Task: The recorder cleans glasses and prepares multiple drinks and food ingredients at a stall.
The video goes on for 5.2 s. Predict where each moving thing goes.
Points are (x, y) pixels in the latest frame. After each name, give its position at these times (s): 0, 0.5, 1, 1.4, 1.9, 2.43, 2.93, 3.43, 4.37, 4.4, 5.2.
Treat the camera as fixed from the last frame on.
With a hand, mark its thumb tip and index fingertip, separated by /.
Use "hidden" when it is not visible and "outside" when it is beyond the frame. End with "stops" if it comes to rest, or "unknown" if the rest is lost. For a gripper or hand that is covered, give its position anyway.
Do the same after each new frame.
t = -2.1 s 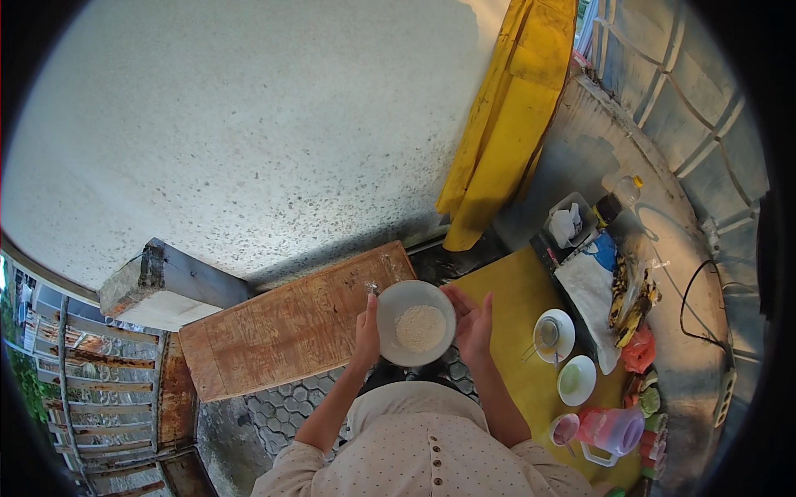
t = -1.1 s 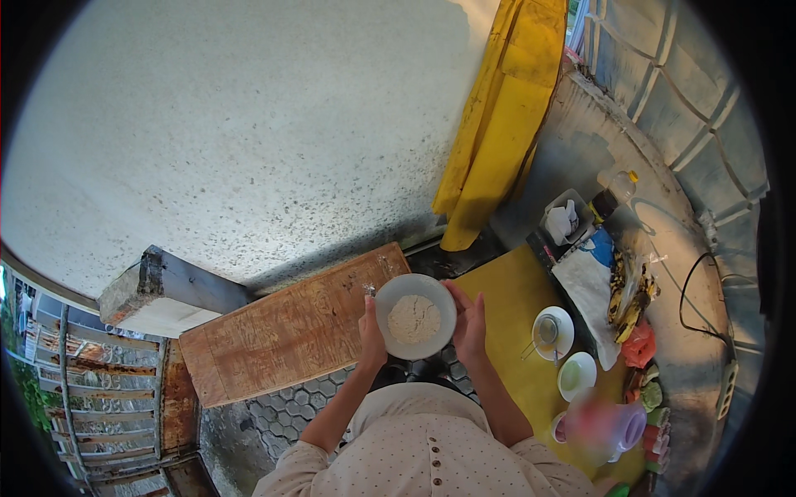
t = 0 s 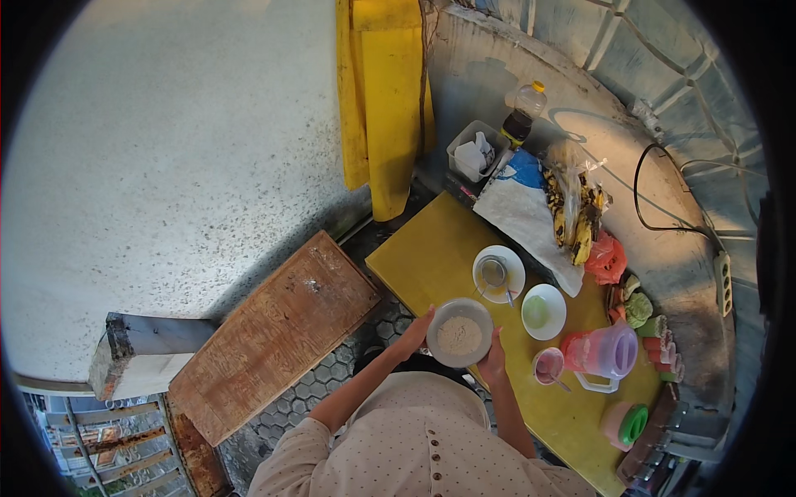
white bowl of flour: (459, 333) (488, 336) stops
left hand: (429, 306)/(443, 316) (411, 312)/(411, 318) (421, 283)/(450, 286) (448, 323)/(451, 288) (426, 319)/(428, 280) (374, 290)/(368, 285) (410, 296)/(401, 259) (436, 314)/(441, 278) (457, 308)/(455, 296) (457, 309)/(455, 298) (465, 302)/(463, 297)
right hand: (501, 326)/(479, 320) (521, 333)/(507, 329) (435, 328)/(436, 297) (428, 284)/(413, 268) (412, 297)/(403, 284) (402, 308)/(400, 286) (420, 312)/(429, 296) (446, 275)/(433, 283) (504, 311)/(500, 314) (505, 314)/(500, 317) (497, 383)/(493, 384)

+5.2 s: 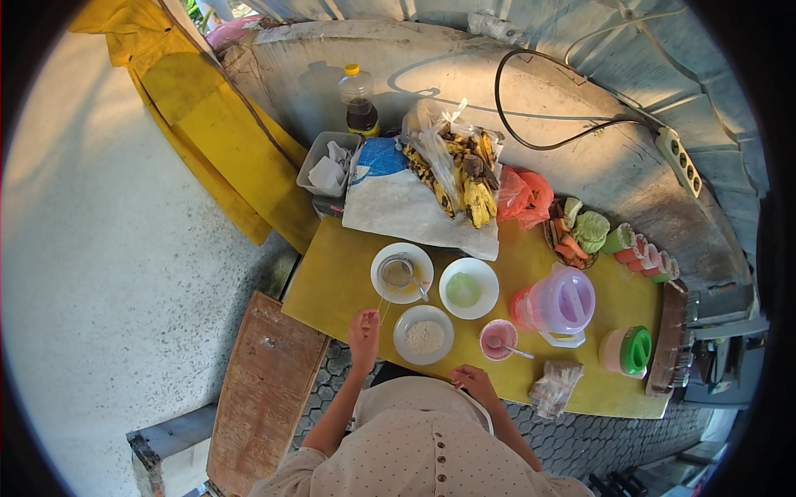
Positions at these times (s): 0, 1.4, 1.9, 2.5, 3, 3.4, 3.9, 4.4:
checked cleaning cloth: (555, 388) (580, 375) (606, 389) (575, 378) (575, 378) (575, 378) (571, 371) (601, 393)
pitcher with green lid: (627, 350) (627, 350) (627, 350) (621, 348) (643, 338) stops
tall clear drinking glass: (675, 378) (675, 378) (675, 378) (669, 377) (661, 404) (625, 395) (548, 398) (571, 400)
left hand: (375, 317)/(373, 312) (576, 388)/(585, 385) (608, 385)/(615, 381) (616, 365)/(599, 344) (635, 356)/(622, 331) (635, 408)/(636, 381) (552, 390)/(552, 387) (579, 393)/(572, 388)
right hand: (453, 374)/(451, 376) (558, 398)/(562, 381) (638, 401)/(644, 396) (670, 378)/(682, 374) (669, 409)/(670, 405) (638, 407)/(623, 400) (552, 374)/(567, 354) (599, 401)/(607, 378)

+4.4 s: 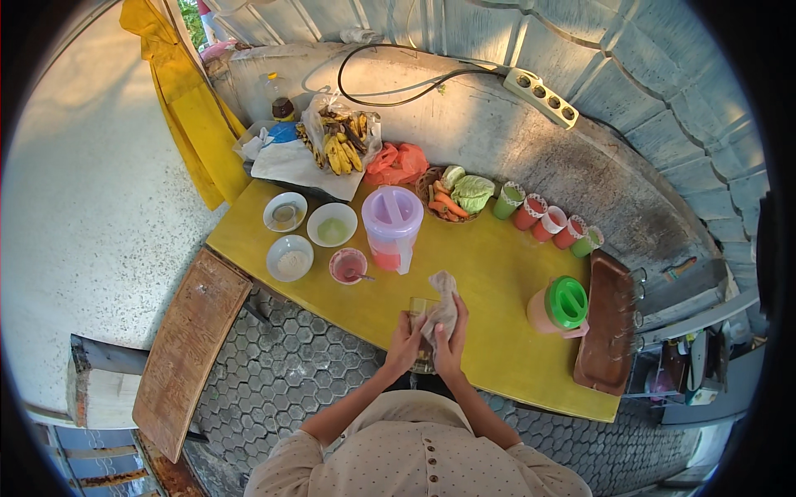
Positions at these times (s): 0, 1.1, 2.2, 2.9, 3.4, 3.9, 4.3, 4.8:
checked cleaning cloth: (440, 311) (515, 312) (512, 316) (465, 310) (453, 331) stops
tall clear drinking glass: (422, 333) (501, 320) (501, 349) (404, 371) (304, 390) (269, 373) (253, 312) (292, 260)
left hand: (418, 313)/(421, 317) (514, 348)/(493, 303) (510, 364)/(491, 327) (421, 386)/(381, 364) (298, 400)/(301, 382) (240, 365)/(266, 356) (228, 295)/(255, 292) (275, 235)/(302, 241)
right hand: (440, 322)/(453, 299) (519, 313)/(523, 311) (508, 319)/(512, 317) (450, 317)/(459, 301) (317, 374)/(319, 374) (342, 326)/(345, 319) (374, 274)/(374, 271) (359, 292)/(358, 286)

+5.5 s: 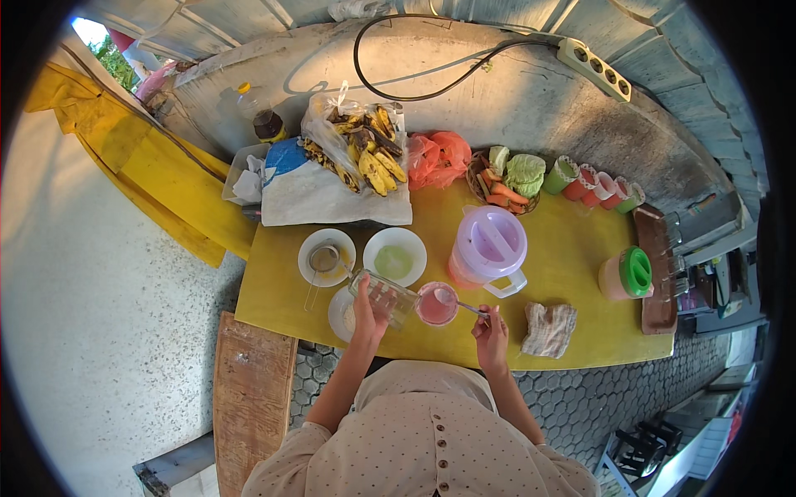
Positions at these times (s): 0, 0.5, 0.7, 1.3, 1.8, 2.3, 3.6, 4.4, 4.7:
metal spoon: (463, 306) (460, 310) (459, 307) (451, 317) (454, 312) (459, 307) (451, 324) (461, 311) (452, 319)
left hand: (365, 277)/(372, 277) (378, 276)/(378, 270) (377, 276)/(376, 270) (373, 276)/(374, 269) (367, 276)/(375, 265) (355, 283)/(370, 260) (355, 274)/(387, 264) (333, 282)/(364, 266) (335, 281)/(367, 265)
right hand: (497, 308)/(481, 310) (508, 303)/(484, 310) (506, 301)/(483, 309) (505, 298)/(486, 313) (511, 296)/(495, 312) (515, 292)/(499, 310) (456, 353)/(453, 333) (514, 302)/(494, 307) (505, 302)/(488, 311)

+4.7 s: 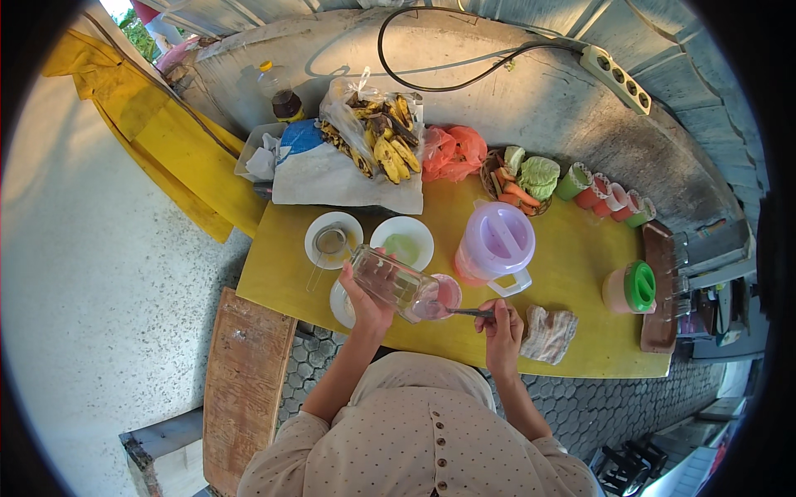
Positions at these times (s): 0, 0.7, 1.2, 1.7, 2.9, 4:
right hand: (508, 299)/(490, 307) (509, 301)/(488, 307) (508, 305)/(487, 313) (507, 297)/(490, 309) (508, 300)/(491, 312) (493, 319)/(478, 330)

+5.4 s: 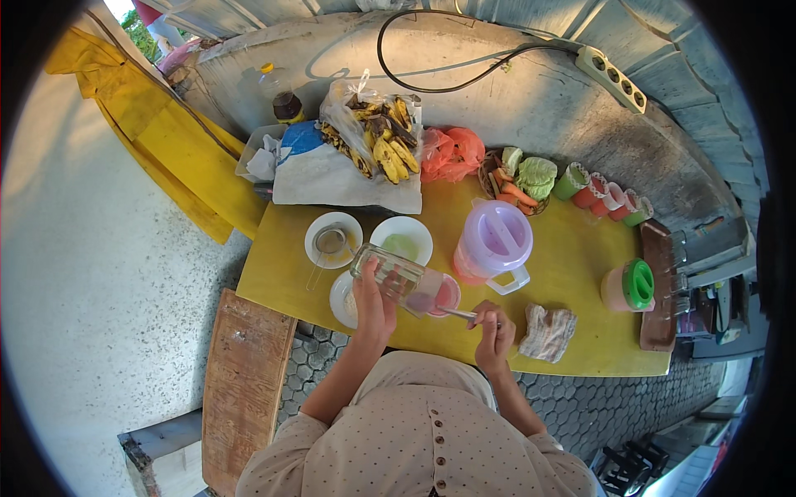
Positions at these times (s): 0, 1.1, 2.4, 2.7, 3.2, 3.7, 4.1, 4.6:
tall clear drinking glass: (396, 278) (390, 283) (391, 281) (389, 281) (378, 276) (386, 284) (387, 280) (393, 282)
metal spoon: (450, 312) (492, 297) (447, 311) (441, 323) (460, 304) (461, 304) (478, 291) (465, 304)
left hand: (372, 259)/(375, 256) (357, 261)/(371, 252) (369, 259)/(367, 256) (366, 260)/(358, 258) (349, 262)/(355, 256) (366, 264)/(369, 260) (373, 261)/(370, 259) (378, 261)/(378, 257)
right hand: (497, 310)/(481, 321) (546, 296)/(531, 304) (501, 313)/(485, 324) (494, 313)/(480, 325) (479, 300)/(473, 305) (480, 300)/(472, 306) (523, 301)/(505, 304) (512, 303)/(494, 311)

